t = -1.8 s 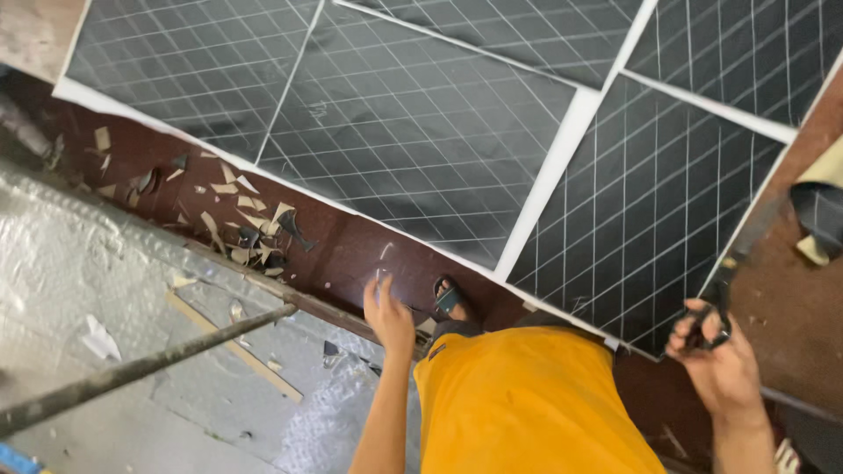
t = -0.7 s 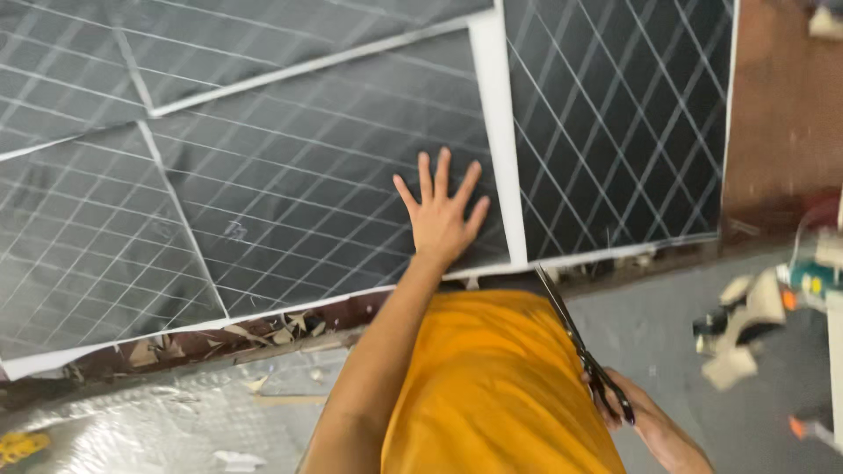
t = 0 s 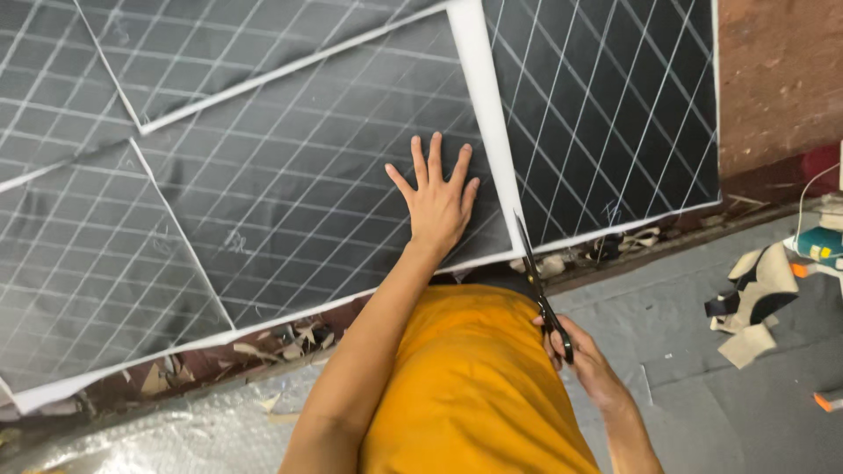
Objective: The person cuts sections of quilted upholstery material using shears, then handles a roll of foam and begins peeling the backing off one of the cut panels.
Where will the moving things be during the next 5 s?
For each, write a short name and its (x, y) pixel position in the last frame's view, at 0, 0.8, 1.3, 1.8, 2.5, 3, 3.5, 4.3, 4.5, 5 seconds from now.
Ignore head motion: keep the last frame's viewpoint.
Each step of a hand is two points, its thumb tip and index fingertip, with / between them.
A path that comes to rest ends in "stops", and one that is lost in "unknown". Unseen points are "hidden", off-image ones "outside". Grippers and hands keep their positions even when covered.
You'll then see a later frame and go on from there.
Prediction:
black tailor's shears: (540, 296) (525, 228) (519, 187) (503, 136) (527, 84) (542, 1) (475, 22) (437, 39) (401, 44) (377, 62)
left hand: (476, 181)/(470, 148) (474, 159)/(466, 123) (476, 158)/(470, 120) (477, 161)/(471, 123) (479, 165)/(473, 126) (484, 160)/(477, 122) (494, 164)/(486, 125) (498, 136)/(499, 100) (356, 155)/(345, 125) (306, 148)/(263, 129)
right hand: (552, 331)/(535, 323) (536, 273)/(527, 268) (527, 231)/(512, 221) (514, 185)/(500, 178) (567, 123)/(544, 123) outside (535, 3)/(515, 17) (466, 35)/(471, 39) (432, 41)/(428, 47) (396, 55)/(403, 65)

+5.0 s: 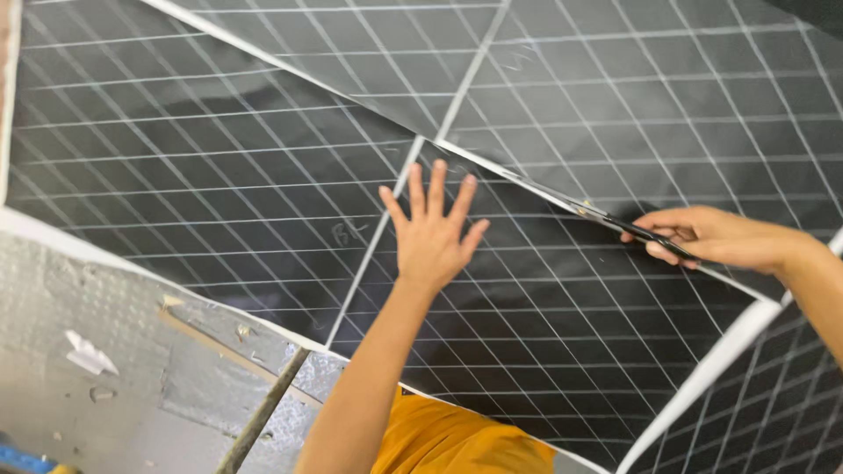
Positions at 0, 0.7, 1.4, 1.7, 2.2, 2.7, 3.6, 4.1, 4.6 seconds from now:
black tailor's shears: (606, 220) (567, 202) (515, 192) (476, 172) (450, 135) (386, 99) (298, 63) (203, 28) (123, 1)
left hand: (487, 223)/(472, 176) (498, 232)/(493, 189) (427, 196)/(411, 155) (423, 194)/(406, 151) (413, 180)/(405, 141) (416, 175)/(407, 135) (415, 177)/(409, 139) (416, 189)/(412, 148) (416, 198)/(410, 153)
right hand: (635, 243)/(620, 240) (600, 233)/(590, 228) (553, 227)/(534, 221) (516, 203)/(499, 202) (471, 163)/(464, 165) (413, 125)/(409, 130) (311, 86)/(325, 96) (226, 50)/(237, 63) (150, 26)/(169, 43)

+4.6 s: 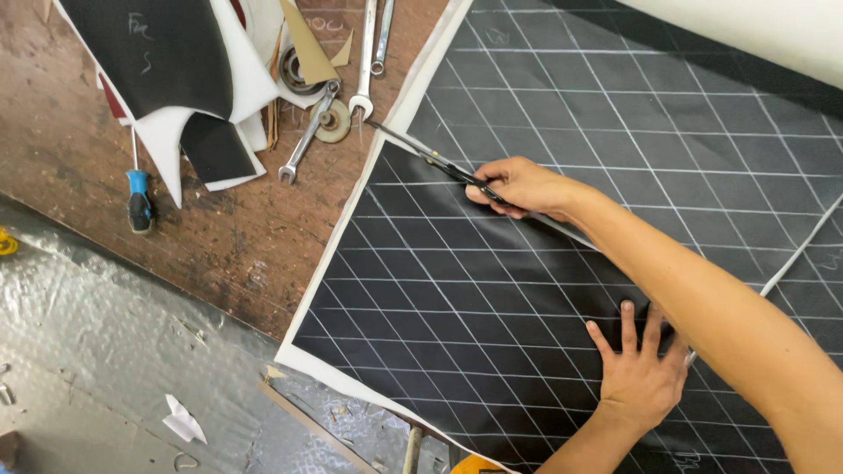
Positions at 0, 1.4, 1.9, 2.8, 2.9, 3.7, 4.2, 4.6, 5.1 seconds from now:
black tailor's shears: (445, 165) outside outside outside outside outside (648, 463) (678, 449) (715, 427)
left hand: (683, 368)/(686, 327) (640, 371)/(667, 347) (633, 365)/(660, 342) (638, 364)/(664, 340) (636, 365)/(661, 340) (643, 363)/(667, 337) (642, 364)/(664, 337) (639, 368)/(662, 339) (635, 371)/(658, 342)
right hand: (469, 191)/(476, 204) outside outside outside outside outside/(562, 468) (610, 471)/(592, 445) (633, 454)/(613, 428) (657, 437)/(640, 410)

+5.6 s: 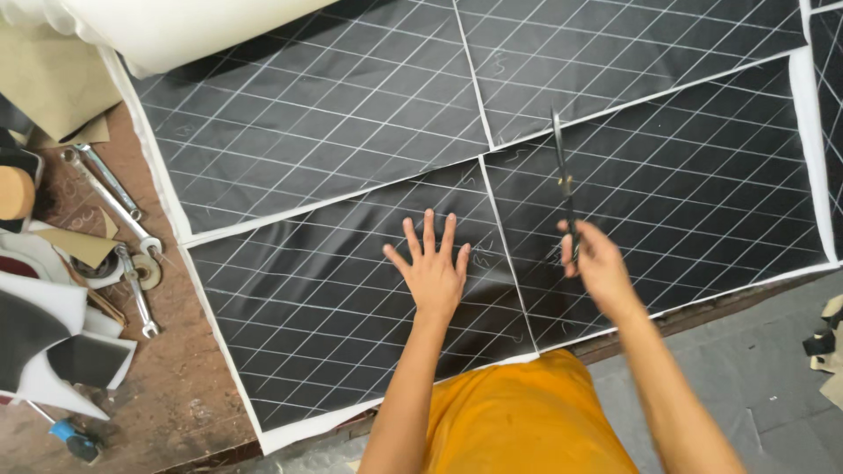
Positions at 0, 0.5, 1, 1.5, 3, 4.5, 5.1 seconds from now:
black tailor's shears: (568, 198) (448, 58) (434, 102) stops
large black quilted panel marked BL: (362, 296) (362, 296) (369, 305) (348, 329) (587, 298) outside hidden
left hand: (467, 248)/(451, 218) (290, 316)/(261, 306) (251, 359)/(236, 380) (271, 373)/(239, 380) (427, 380)/(375, 367) (329, 356)/(327, 335) (531, 326)/(540, 305)
right hand: (568, 244)/(556, 227) (480, 97)/(477, 72) (486, 251)/(502, 211) (497, 266)/(502, 253) unknown

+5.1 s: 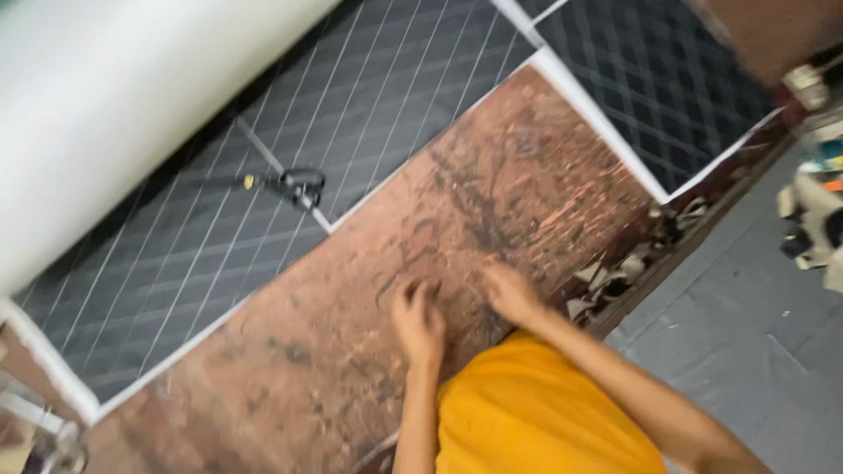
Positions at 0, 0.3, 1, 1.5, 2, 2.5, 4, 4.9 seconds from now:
black tailor's shears: (267, 183) (267, 183) (345, 233) (509, 228) (633, 146) (753, 14) outside outside
left hand: (422, 312)/(415, 290) (342, 233)/(325, 211) (375, 246)/(352, 231) (532, 228)/(487, 218) (636, 135)/(605, 135) (734, 21)/(713, 12) outside outside
right hand: (485, 285)/(474, 267) (504, 269)/(491, 251) (484, 259)/(479, 243) (542, 242)/(529, 231) (679, 132)/(660, 136) (833, 16)/(793, 40) outside outside

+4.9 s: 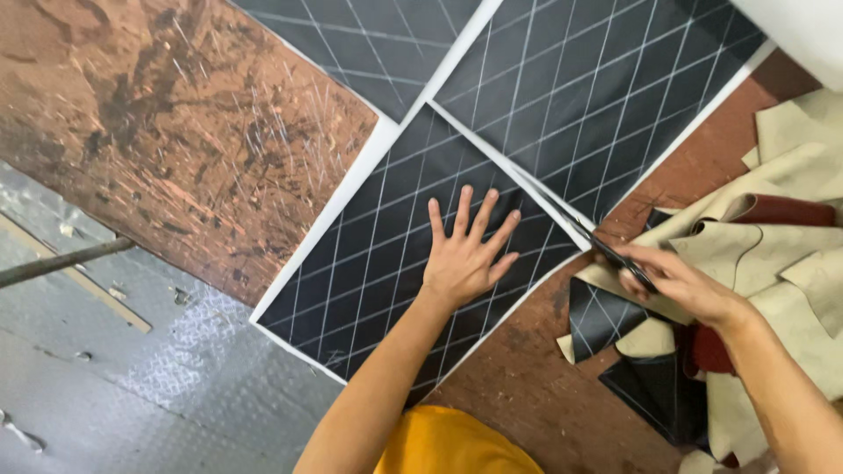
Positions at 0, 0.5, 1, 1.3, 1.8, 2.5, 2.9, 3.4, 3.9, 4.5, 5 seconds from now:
black tailor's shears: (593, 241) (553, 206) (527, 162) (520, 156) (550, 82) (543, 36) (574, 58) (522, 144) (556, 186) (624, 302) hidden
small black quilted panel: (415, 250) (415, 250) (415, 250) (415, 250) (415, 250) (415, 250) (415, 250) (415, 250) (416, 260) (411, 268) (402, 266)
left hand: (515, 253)/(515, 209) (517, 253)/(519, 207) (524, 249)/(525, 205) (526, 249)/(526, 204) (529, 249)/(531, 204) (539, 246)/(540, 199) (541, 243)/(543, 197) (540, 247)/(543, 202) (543, 248)/(545, 202) (490, 262)/(498, 239) (345, 340)/(308, 313)
right hand: (636, 278)/(603, 253) (594, 239)/(573, 218) (565, 198)/(539, 186) (553, 191)/(535, 183) (603, 79)/(583, 88) outside (646, 39)/(615, 39) (557, 160)/(543, 166) (583, 223)/(562, 213) (601, 343)/(626, 326) (544, 243)/(586, 218)

